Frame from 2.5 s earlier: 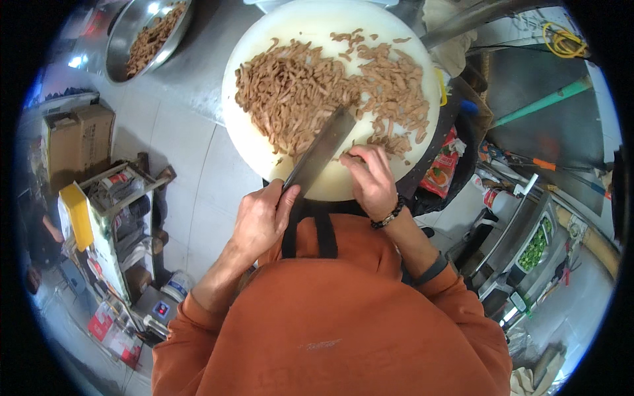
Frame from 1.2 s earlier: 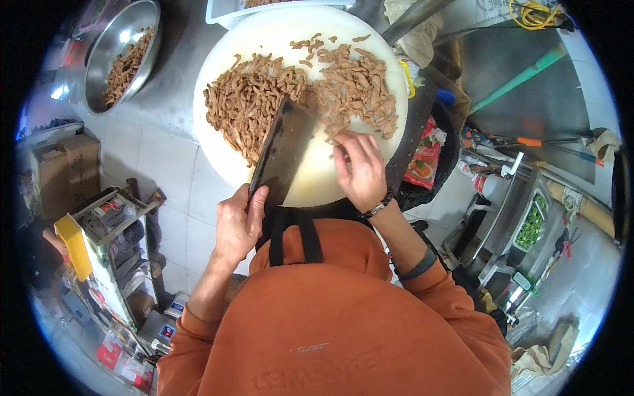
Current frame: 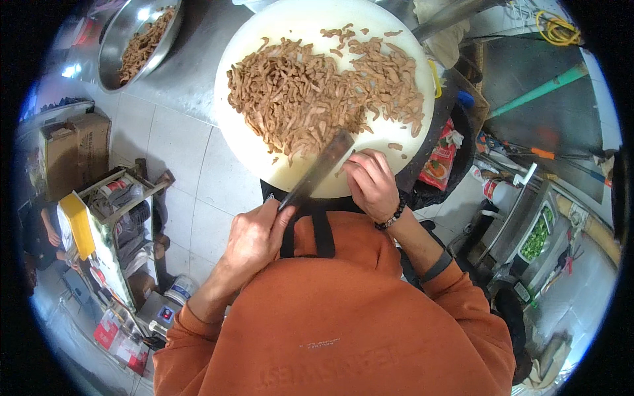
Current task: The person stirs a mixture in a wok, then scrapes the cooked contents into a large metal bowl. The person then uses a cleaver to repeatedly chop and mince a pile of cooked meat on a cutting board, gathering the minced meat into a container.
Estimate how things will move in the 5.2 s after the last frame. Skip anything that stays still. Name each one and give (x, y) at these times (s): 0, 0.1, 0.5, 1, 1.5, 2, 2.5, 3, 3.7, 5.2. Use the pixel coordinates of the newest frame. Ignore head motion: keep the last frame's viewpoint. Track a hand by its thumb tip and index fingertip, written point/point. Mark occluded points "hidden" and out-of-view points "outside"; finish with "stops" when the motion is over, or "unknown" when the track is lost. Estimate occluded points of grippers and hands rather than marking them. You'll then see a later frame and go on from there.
steel cleaver: (319, 170) (322, 176) (325, 161) (318, 174) (309, 157) (319, 169) (322, 147) (311, 144) (332, 156) (325, 148)
small bunch of cooked meat strips: (344, 165) (345, 160) (348, 159) (351, 119) (355, 136) (341, 154) (343, 152) (348, 144) (359, 153) (347, 155)
left hand: (291, 210)/(274, 220) (295, 214)/(279, 222) (301, 198)/(286, 208) (288, 209)/(269, 219) (284, 195)/(268, 208) (291, 208)/(275, 219) (296, 191)/(281, 200) (284, 186)/(268, 199) (306, 196)/(290, 205) (301, 182)/(283, 197)
right hand: (353, 175)/(349, 165) (352, 174)/(348, 164) (352, 170)/(347, 161) (359, 121)/(353, 109) (365, 147)/(356, 135) (351, 167)/(344, 153) (369, 163)/(365, 150) (370, 152)/(361, 140) (368, 160)/(364, 150) (365, 157)/(357, 147)

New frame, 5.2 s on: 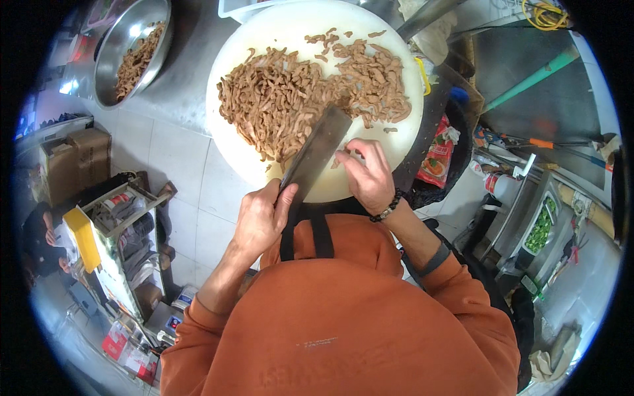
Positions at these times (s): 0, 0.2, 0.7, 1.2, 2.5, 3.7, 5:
steel cleaver: (316, 153) (321, 162) (322, 177) (324, 167) (313, 148) (317, 163) (324, 165)
left hand: (294, 188)/(278, 203) (297, 202)/(281, 212) (294, 219)/(278, 226) (295, 208)/(279, 216) (291, 183)/(276, 199) (293, 208)/(279, 216) (299, 206)/(284, 214)
right hand: (357, 159)/(348, 150) (353, 172)/(344, 158) (348, 169)/(342, 163) (348, 170)/(343, 165) (387, 115)/(386, 102) (349, 169)/(344, 159) (350, 167)/(344, 158)

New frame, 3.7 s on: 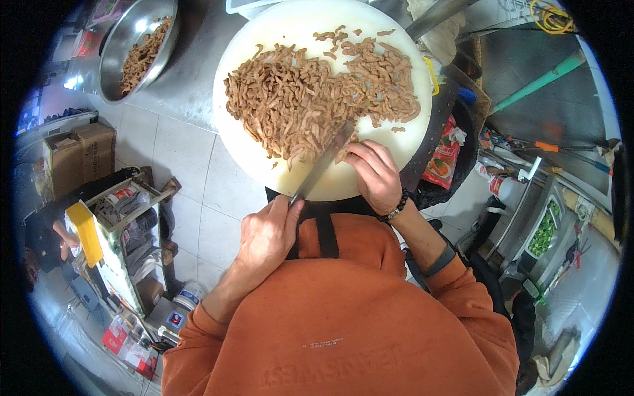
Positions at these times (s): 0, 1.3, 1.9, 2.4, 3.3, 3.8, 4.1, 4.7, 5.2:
steel cleaver: (324, 161) (331, 163) (330, 162) (323, 142) (320, 149) (327, 163) (343, 157) (339, 154) (330, 159)
small bunch of cooked meat strips: (343, 153) (348, 147) (352, 152) (350, 149) (359, 139) (355, 147) (349, 157) (351, 163) (371, 107)
left hand: (299, 206)/(285, 213) (305, 204)/(289, 212) (305, 203)/(289, 214) (302, 185)/(287, 200) (296, 183)/(281, 199) (302, 207)/(287, 219) (318, 196)/(305, 205) (317, 192)/(302, 199) (304, 192)/(286, 202)
right hand: (356, 168)/(351, 158) (357, 165)/(351, 157) (365, 157)/(361, 152) (383, 135)/(376, 128) (358, 164)/(355, 157) (357, 170)/(352, 162) (355, 172)/(351, 162) (361, 171)/(355, 163) (379, 114)/(374, 103)

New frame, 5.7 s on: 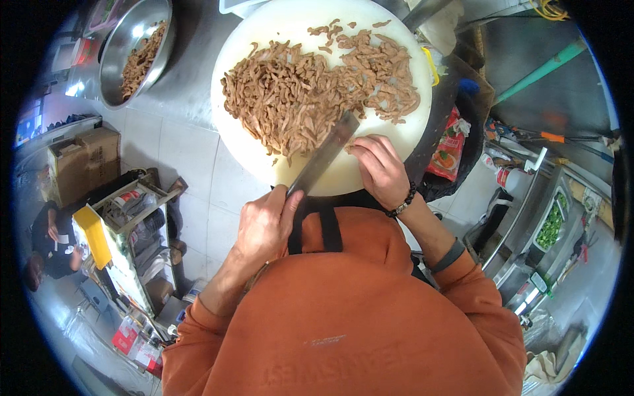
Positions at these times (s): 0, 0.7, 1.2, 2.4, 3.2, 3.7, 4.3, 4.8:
steel cleaver: (324, 155) (326, 153) (318, 148) (340, 143) (328, 138) (320, 137) (323, 141) (327, 146)
small bunch of cooked meat strips: (350, 148) (349, 153) (368, 72) (346, 148) (350, 139) (387, 86) (381, 87) (350, 141)
left hand: (297, 196)/(283, 207) (305, 191)/(290, 203) (296, 183)/(282, 200) (313, 189)/(300, 195) (308, 180)/(294, 194) (301, 175)/(286, 190) (300, 177)/(285, 192) (305, 189)/(290, 202)
right hand: (362, 161)/(353, 149) (357, 161)/(351, 153) (378, 82)/(371, 72) (356, 153)/(355, 145) (357, 147)/(355, 141) (395, 104)/(389, 87) (389, 93)/(388, 84) (359, 155)/(353, 144)

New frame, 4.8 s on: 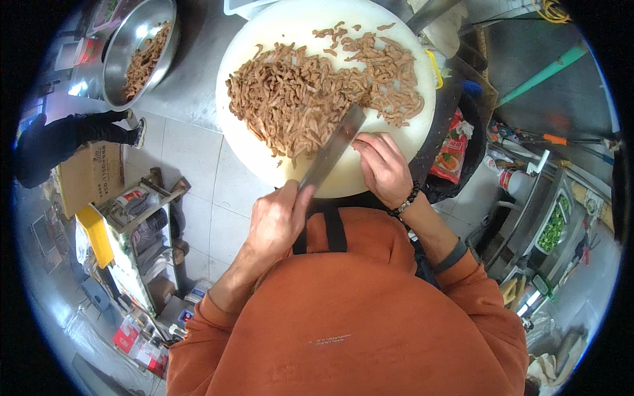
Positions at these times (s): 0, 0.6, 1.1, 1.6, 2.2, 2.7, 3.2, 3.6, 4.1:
steel cleaver: (332, 148) (332, 139) (318, 137) (323, 138) (320, 144) (316, 158) (323, 173) (316, 169) (328, 151)
small bunch of cooked meat strips: (355, 144) (358, 140) (365, 116) (362, 139) (362, 139) (338, 162) (340, 155) (366, 141) (375, 121)
left hand: (309, 191)/(294, 203) (311, 180)/(297, 193) (296, 172)/(284, 186) (301, 177)/(286, 193) (300, 182)/(285, 198) (293, 201)/(279, 215) (302, 214)/(288, 225) (294, 213)/(280, 225) (302, 196)/(286, 208)
right hand: (363, 158)/(357, 146) (379, 143)/(372, 131) (373, 126)/(370, 116) (380, 120)/(375, 104) (375, 125)/(372, 116) (349, 173)/(344, 162) (346, 173)/(340, 162) (378, 153)/(371, 139) (385, 131)/(378, 117)

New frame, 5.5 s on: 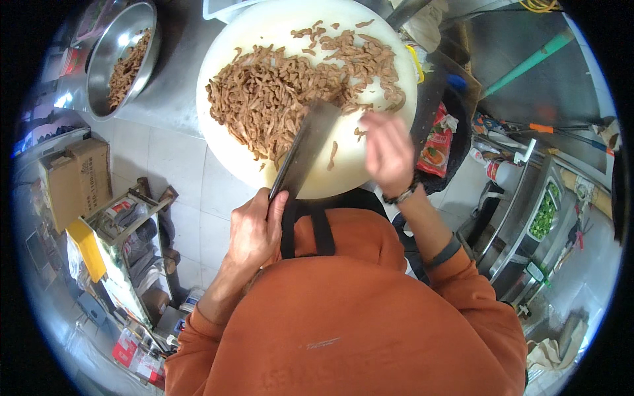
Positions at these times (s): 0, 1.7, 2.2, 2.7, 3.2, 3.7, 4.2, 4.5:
steel cleaver: (304, 150) (327, 139) (325, 142) (319, 153) (320, 142) (317, 135) (324, 161) (315, 158)
small bunch of cooked meat strips: (361, 129) (340, 140) (341, 139) (343, 142) (341, 139) (387, 103) (344, 152) (339, 151)
left hand: (284, 195)/(272, 208) (307, 185)/(296, 197) (306, 186)/(293, 198) (296, 201)/(284, 213) (301, 186)/(289, 198) (299, 175)/(287, 191) (299, 205)/(284, 216) (292, 203)/(280, 210)
right hand: (374, 134)/(365, 122) (344, 148)/(342, 142) (344, 144)/(343, 142) (357, 149)/(354, 142) (362, 144)/(357, 137) (397, 118)/(393, 106) (355, 162)/(350, 154) (353, 160)/(349, 153)

